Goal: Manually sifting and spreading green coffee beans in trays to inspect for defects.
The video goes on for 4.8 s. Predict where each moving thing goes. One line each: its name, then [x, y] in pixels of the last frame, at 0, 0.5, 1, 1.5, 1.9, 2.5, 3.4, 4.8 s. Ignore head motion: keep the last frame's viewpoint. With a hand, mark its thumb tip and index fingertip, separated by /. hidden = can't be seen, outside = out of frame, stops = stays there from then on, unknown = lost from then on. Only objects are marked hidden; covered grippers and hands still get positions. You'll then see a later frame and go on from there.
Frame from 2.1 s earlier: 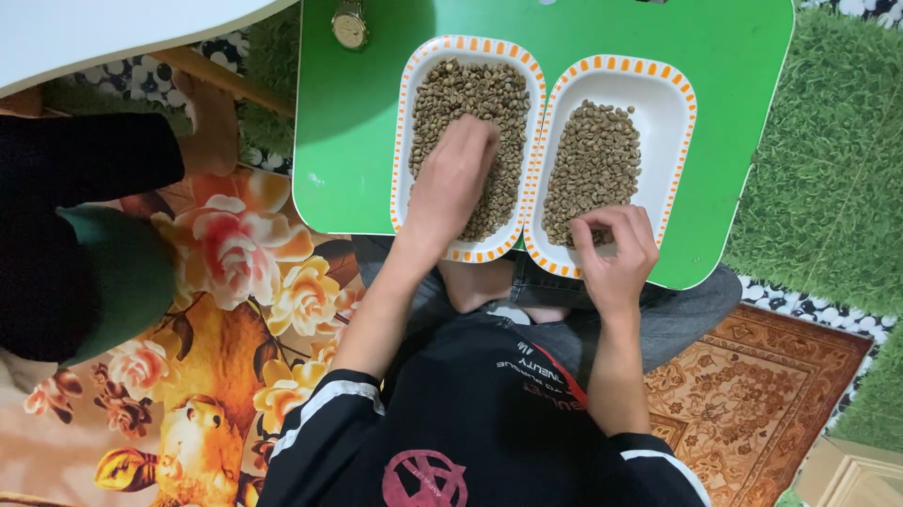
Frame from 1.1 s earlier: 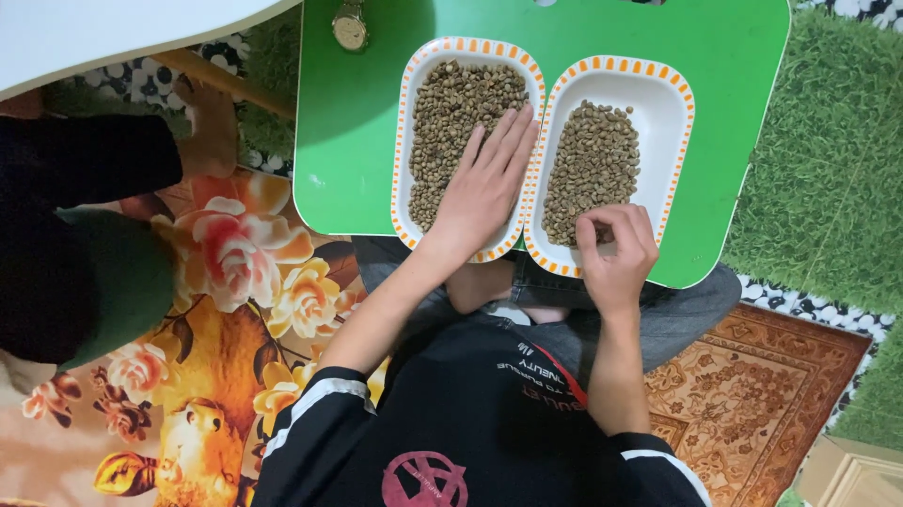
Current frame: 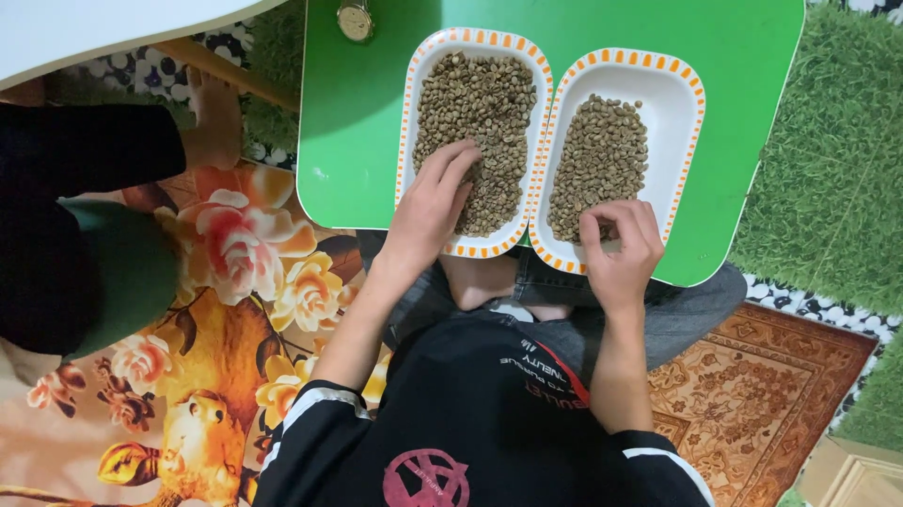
left hand: [467, 186]/[481, 148] [475, 160]/[487, 152] [488, 164]/[494, 162] [577, 213]/[590, 209] [572, 215]/[584, 209] [571, 218]/[580, 205] [464, 165]/[453, 164] [571, 226]/[558, 230]

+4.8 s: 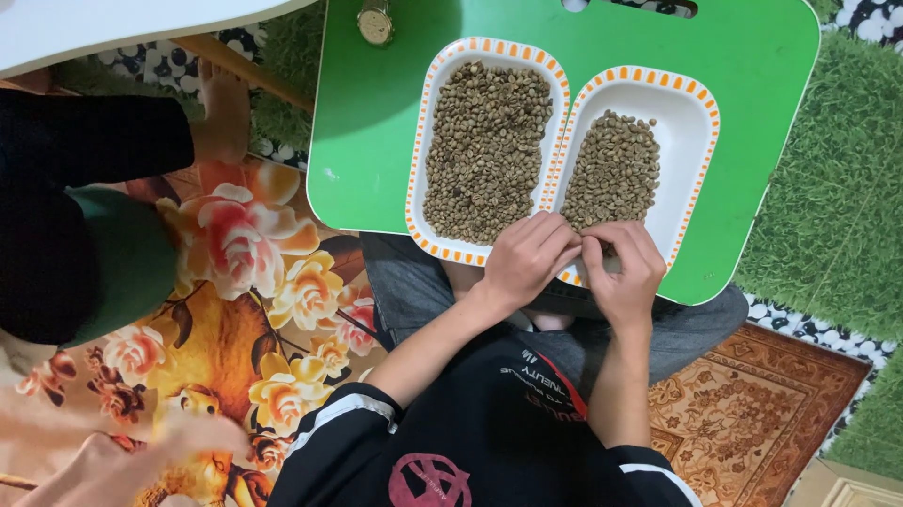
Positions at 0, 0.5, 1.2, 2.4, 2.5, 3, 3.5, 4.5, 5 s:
left hand: [585, 238]/[570, 242] [590, 238]/[568, 240] [455, 173]/[457, 162] [596, 235]/[583, 230] [597, 233]/[580, 227] [506, 178]/[497, 173] [485, 171]/[476, 167] [586, 231]/[579, 227] [474, 157]/[466, 157]

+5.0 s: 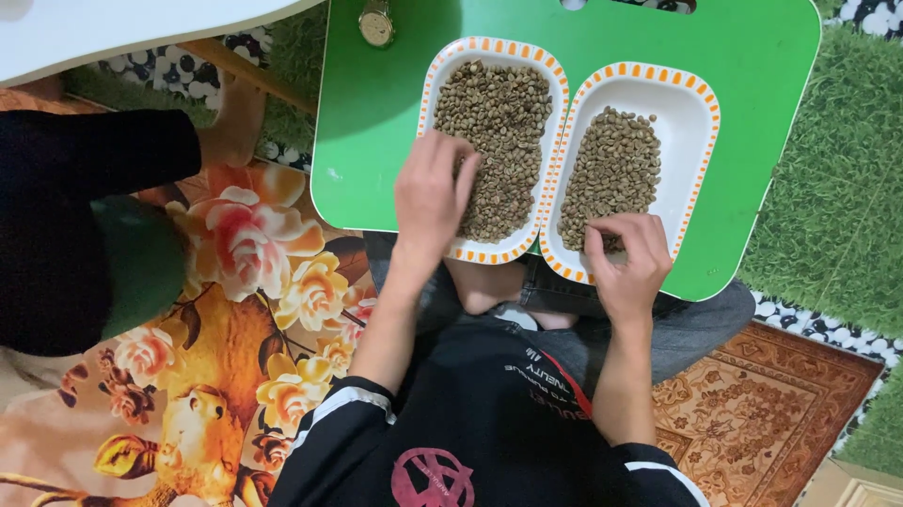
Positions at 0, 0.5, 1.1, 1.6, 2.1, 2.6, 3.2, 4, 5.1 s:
left hand: [477, 152]/[468, 153] [470, 141]/[458, 139] [598, 231]/[583, 226] [549, 192]/[537, 190] [522, 171]/[516, 170] [556, 195]/[551, 198] [544, 188]/[540, 191] [494, 152]/[509, 140] [595, 225]/[608, 219]

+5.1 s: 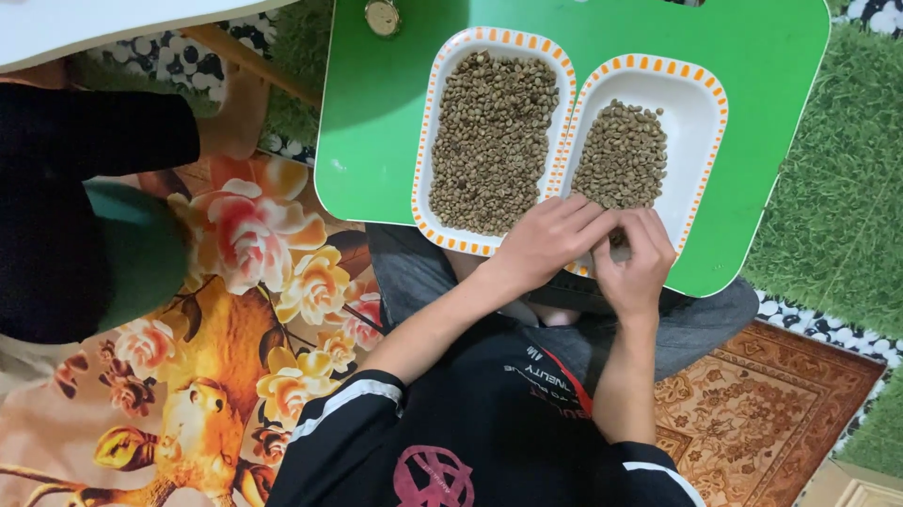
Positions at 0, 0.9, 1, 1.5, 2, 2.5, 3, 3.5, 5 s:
left hand: [602, 217]/[617, 210] [494, 165]/[487, 156] [472, 155]/[461, 146] [470, 148]/[462, 137] [470, 145]/[470, 138] [515, 165]/[509, 170] [597, 217]/[585, 217] [499, 158]/[492, 160] [527, 171]/[517, 168]

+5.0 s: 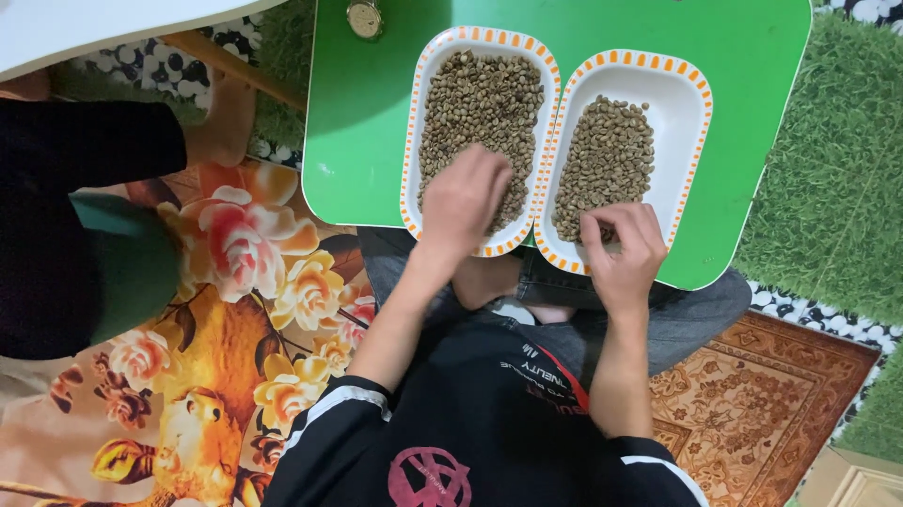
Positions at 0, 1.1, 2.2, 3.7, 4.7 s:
left hand: [512, 168]/[502, 165] [496, 156]/[481, 152] [580, 223]/[579, 229] [539, 197]/[535, 186] [472, 112]/[469, 106]

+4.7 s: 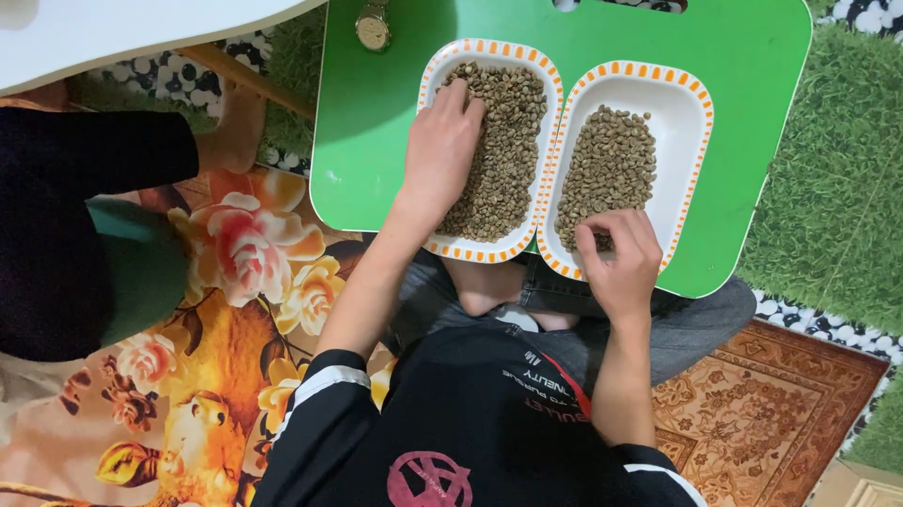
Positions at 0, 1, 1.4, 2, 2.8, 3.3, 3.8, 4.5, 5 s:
left hand: [473, 120]/[470, 115] [575, 235]/[562, 239] [574, 230]/[561, 234] [571, 228]/[557, 236] [550, 218]/[550, 211] [512, 163]/[508, 154] [509, 165]/[508, 156] [505, 159]/[518, 158] [509, 161]/[515, 160]

